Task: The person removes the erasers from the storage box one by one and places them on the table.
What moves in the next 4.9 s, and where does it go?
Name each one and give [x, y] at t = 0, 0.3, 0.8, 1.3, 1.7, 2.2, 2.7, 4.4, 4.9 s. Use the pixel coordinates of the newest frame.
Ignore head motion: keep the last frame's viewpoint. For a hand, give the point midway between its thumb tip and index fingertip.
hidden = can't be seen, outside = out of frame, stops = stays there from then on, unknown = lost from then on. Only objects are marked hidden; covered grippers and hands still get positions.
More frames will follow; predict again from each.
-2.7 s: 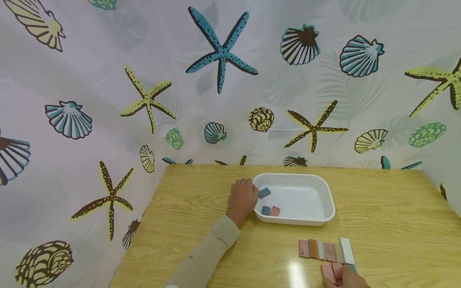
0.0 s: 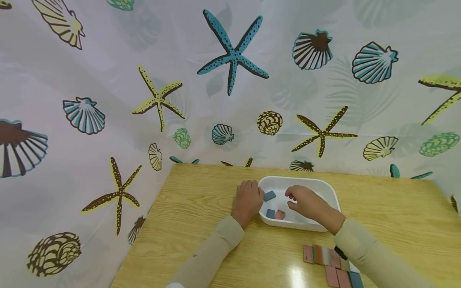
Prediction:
blue eraser: [269, 196] [269, 196] [269, 196] [269, 197] [274, 195] [293, 201] [308, 211] hidden [321, 275]
right hand: [286, 198] [281, 195] [272, 192] [274, 194] [278, 196] [295, 203] [308, 214] unknown

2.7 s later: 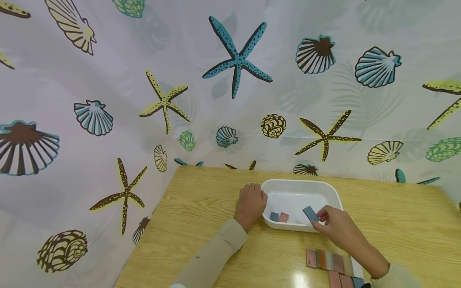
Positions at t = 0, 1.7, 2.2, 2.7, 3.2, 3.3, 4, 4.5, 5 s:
blue eraser: [311, 214] hidden [325, 280] stops

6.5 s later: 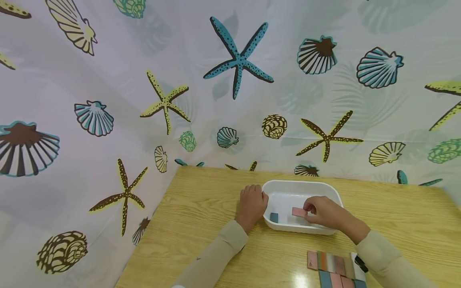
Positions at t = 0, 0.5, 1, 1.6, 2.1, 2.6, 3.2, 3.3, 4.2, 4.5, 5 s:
pink eraser: [300, 212] [305, 214] [312, 231] [317, 263] [317, 285] [315, 281] stops
right hand: [302, 211] [307, 215] [313, 233] [318, 267] [316, 284] [311, 286] [308, 279] [307, 274] [291, 213] [282, 213] [279, 216]

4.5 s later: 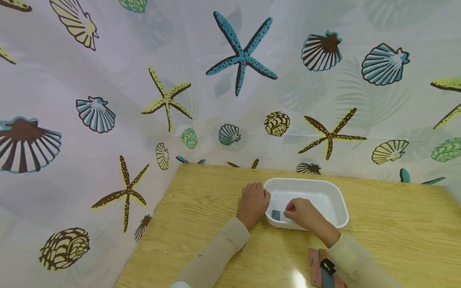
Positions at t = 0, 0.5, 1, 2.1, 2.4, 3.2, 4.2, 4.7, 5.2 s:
blue eraser: [276, 215] [276, 215] [276, 215] [276, 208] [283, 206] [319, 229] [372, 271] stops
right hand: [285, 210] [281, 214] [275, 211] [276, 206] [283, 201] [315, 222] [364, 259] [364, 261] [358, 246]

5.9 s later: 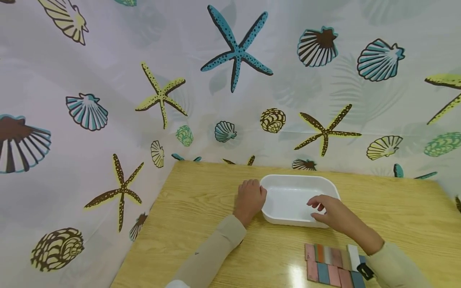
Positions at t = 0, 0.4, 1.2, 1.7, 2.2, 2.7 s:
white eraser: hidden hidden [288, 215] [293, 210] [306, 213] hidden
right hand: [307, 207] [293, 210] [287, 214] [289, 205] [301, 206] unknown

